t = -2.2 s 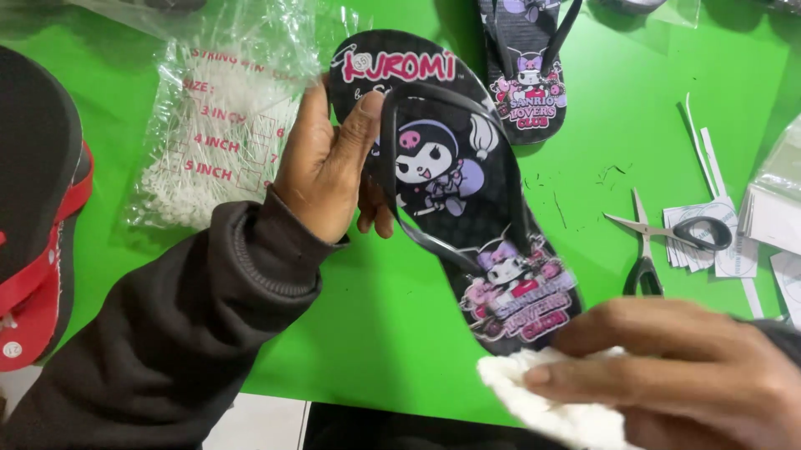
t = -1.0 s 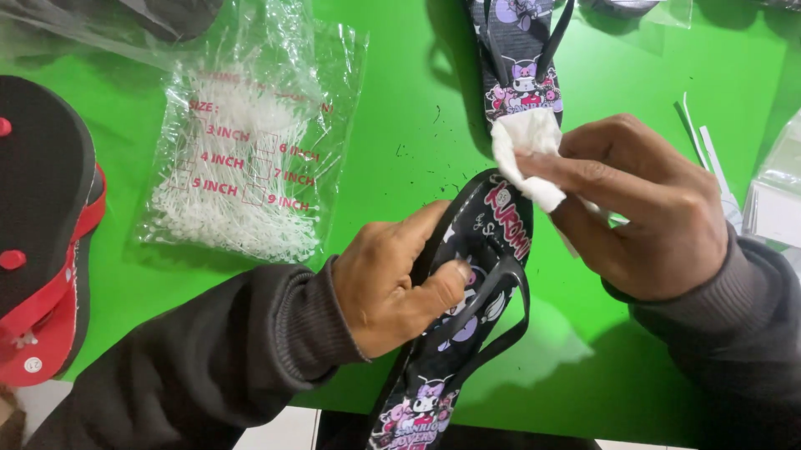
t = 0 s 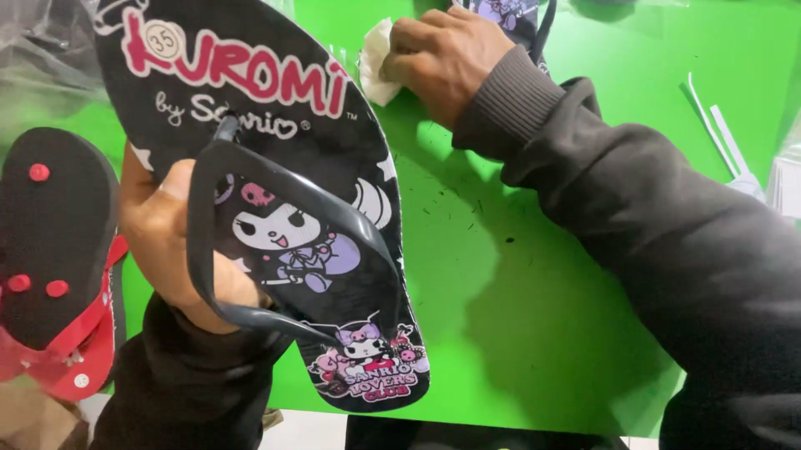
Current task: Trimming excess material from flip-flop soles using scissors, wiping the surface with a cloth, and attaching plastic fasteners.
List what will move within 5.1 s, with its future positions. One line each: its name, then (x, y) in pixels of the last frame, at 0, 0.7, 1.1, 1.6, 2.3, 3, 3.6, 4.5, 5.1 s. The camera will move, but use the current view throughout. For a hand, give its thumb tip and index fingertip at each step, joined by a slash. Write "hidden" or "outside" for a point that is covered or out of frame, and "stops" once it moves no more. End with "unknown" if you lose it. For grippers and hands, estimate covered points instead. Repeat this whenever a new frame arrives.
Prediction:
black Kuromi flip-flop: (282, 200) (287, 196) (273, 180) (285, 175) (304, 204) (301, 202) (310, 194) (574, 207) (528, 85)
white cloth: (378, 63) (461, 186) (450, 371) (423, 87) (631, 200) (527, 232) (593, 352) (703, 300) outside
left hand: (218, 168)/(233, 155) (225, 139)/(239, 152) (166, 116)/(158, 176) (228, 135)/(238, 158) (238, 183)/(242, 163) (217, 150)/(230, 66) (220, 129)/(232, 39) (516, 103)/(507, 75) unknown
right hand: (406, 83)/(386, 69) (507, 186)/(470, 194) (468, 367)/(460, 366) (449, 100)/(435, 92) (689, 215)/(664, 212) (559, 261)/(535, 243) (650, 377)/(614, 364) (748, 343)/(716, 328) outside

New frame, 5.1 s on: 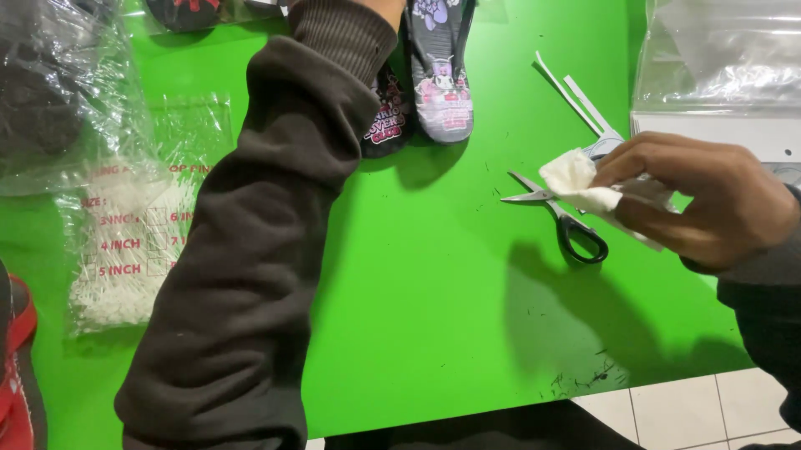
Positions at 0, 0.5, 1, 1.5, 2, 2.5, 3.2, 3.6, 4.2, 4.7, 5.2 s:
black Kuromi flip-flop: (385, 141) (382, 116) (306, 92) (322, 130) (358, 155) (310, 77) stops
black Kuromi flip-flop: (438, 44) (419, 39) (384, 42) (388, 70) (397, 78) (385, 67) stops
white cloth: (582, 181) (542, 129) (479, 22) (377, 195) (614, 388) (631, 310) (530, 127) (472, 22) (561, 323) (521, 289) (651, 380)
black-handled scissors: (557, 206) (557, 206) (557, 206) (557, 206) (557, 206) (557, 206) (544, 182) (487, 110) (462, 91) (494, 78) (486, 108)
right hand: (618, 213)/(598, 187) (571, 147)/(556, 126) (489, 45)/(480, 31) (401, 184)/(400, 196) (624, 386)/(632, 393) (668, 299)/(642, 313) unknown

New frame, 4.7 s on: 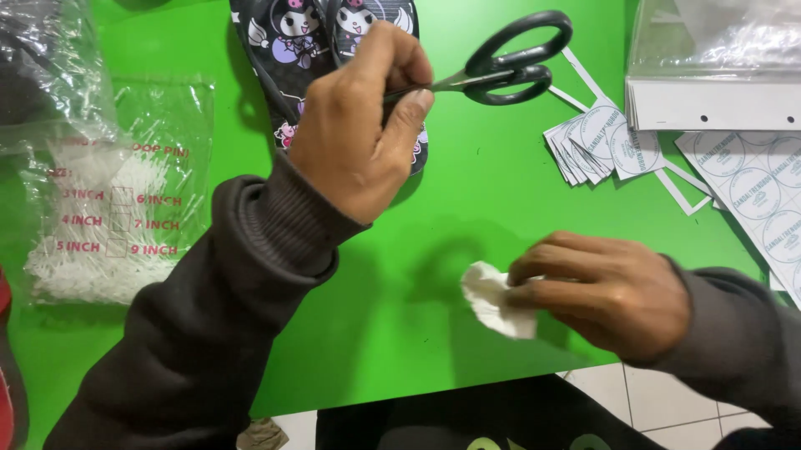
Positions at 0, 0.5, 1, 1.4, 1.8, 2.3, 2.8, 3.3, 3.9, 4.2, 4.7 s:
white cloth: (496, 300) (625, 402) (633, 342) (576, 256) (586, 257) (529, 301) stops
black-handled scissors: (473, 80) (471, 106) (479, 74) (543, 56) (516, 108) stops
left hand: (414, 91)/(422, 79) (441, 118)/(439, 107) (449, 93)/(462, 64) (533, 84)/(540, 58) (498, 397)/(501, 354) (357, 378)/(368, 361) (197, 209)/(150, 178) (215, 204)/(128, 143) (227, 197)/(137, 129) (215, 186)/(118, 119) (200, 184)/(100, 118)
right hand: (535, 290)/(507, 299) (610, 385)/(634, 407) (654, 335)/(639, 351) (604, 259)/(568, 255) (596, 243)/(574, 235) (365, 184)/(349, 180) (215, 85)/(225, 73) (211, 99)/(210, 57) (243, 77)/(242, 84) (257, 70)/(251, 74) (215, 57)/(218, 68)

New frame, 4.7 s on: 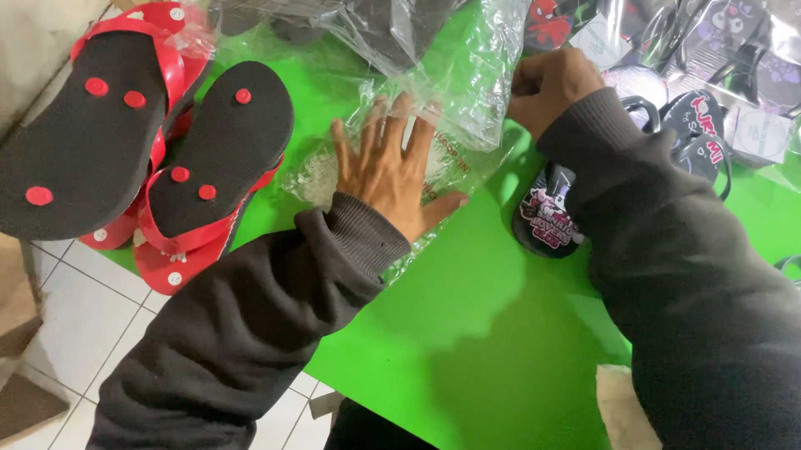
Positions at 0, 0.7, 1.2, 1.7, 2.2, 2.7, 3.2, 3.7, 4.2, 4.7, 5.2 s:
black Kuromi flip-flop: (588, 162) (588, 162) (588, 162) (588, 162) (588, 162) (588, 162) (588, 162) (555, 176) (515, 235) (533, 245) (531, 242)
black Kuromi flip-flop: (691, 156) (691, 156) (691, 156) (691, 156) (691, 156) (691, 156) (691, 156) (647, 220) (621, 264) stops
thin white plastic fastener: hidden hidden hidden (543, 145) (556, 140) (587, 225) (622, 321) (606, 375) (745, 361) (687, 291) (648, 264)
left hand: (472, 192)/(429, 106) (474, 205)/(433, 91) (473, 203)/(437, 94) (464, 186)/(431, 96) (475, 221)/(443, 107) (444, 203)/(409, 108) (609, 238)/(615, 183) (650, 216)/(662, 152) (614, 265)/(620, 192) (568, 253)/(585, 238) (568, 258)/(590, 224)
right hand: (521, 102)/(519, 111) (460, 154)/(467, 129) (448, 136)/(485, 130) (558, 103)/(549, 106) (578, 97)/(573, 98) (733, 76)/(720, 90) (724, 317)/(719, 318) (687, 392)/(684, 403) outside (760, 320)/(754, 327) (721, 299)/(719, 305)

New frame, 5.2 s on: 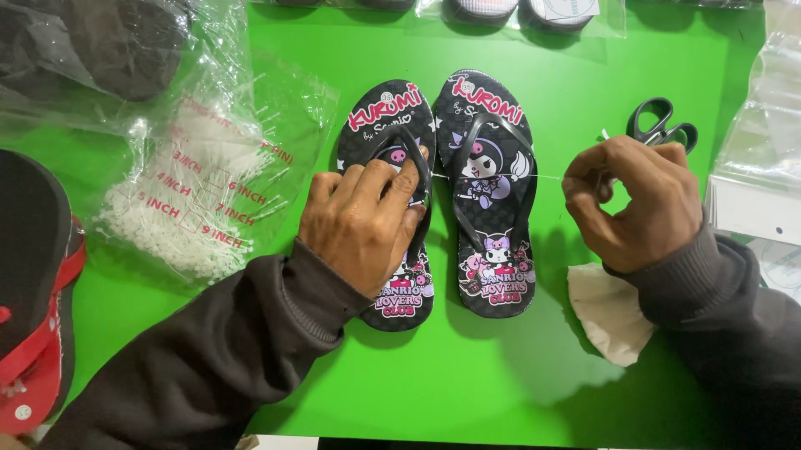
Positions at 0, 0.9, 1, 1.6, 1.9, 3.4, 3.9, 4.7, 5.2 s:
thin white plastic fastener: (507, 176) (459, 192) (453, 193) (443, 194) (447, 199) (448, 210) stops
left hand: (417, 208)/(417, 168) (426, 180)/(421, 191) (427, 188)/(428, 199) (437, 198)/(436, 196) (440, 203)/(435, 201) (445, 207)/(441, 212) (441, 205)/(440, 208) stops
right hand: (580, 183)/(579, 190) (513, 209)/(518, 206) (505, 219)/(510, 225) (469, 200)/(454, 194) (465, 204)/(469, 189) (458, 216)/(475, 209) (459, 200)/(460, 200) (454, 204)/(458, 198) (454, 207)/(456, 205)

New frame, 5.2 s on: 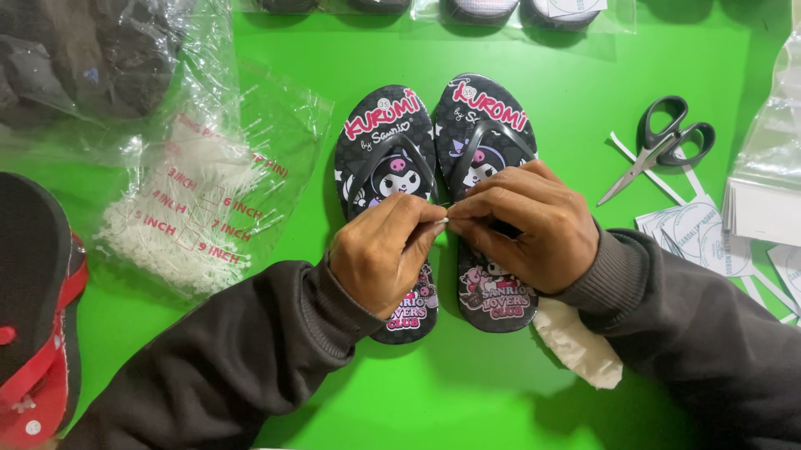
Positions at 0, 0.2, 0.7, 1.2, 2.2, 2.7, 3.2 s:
white cloth: (578, 344) (578, 344) (599, 332) (671, 354) stops
thin white plastic fastener: (446, 219) (450, 216) (455, 208) (450, 231) (459, 232) stops
left hand: (443, 222)/(439, 220) (442, 224)/(443, 220) (437, 218)/(433, 219) (435, 250)/(426, 242) (361, 153)/(411, 118) (417, 182)/(422, 147) (412, 185)/(416, 153)
right hand: (454, 221)/(456, 219) (459, 224)/(455, 212) (582, 354)/(562, 321) (688, 265)/(675, 228) (736, 128)/(720, 105) (800, 257)/outside outside/(797, 198)

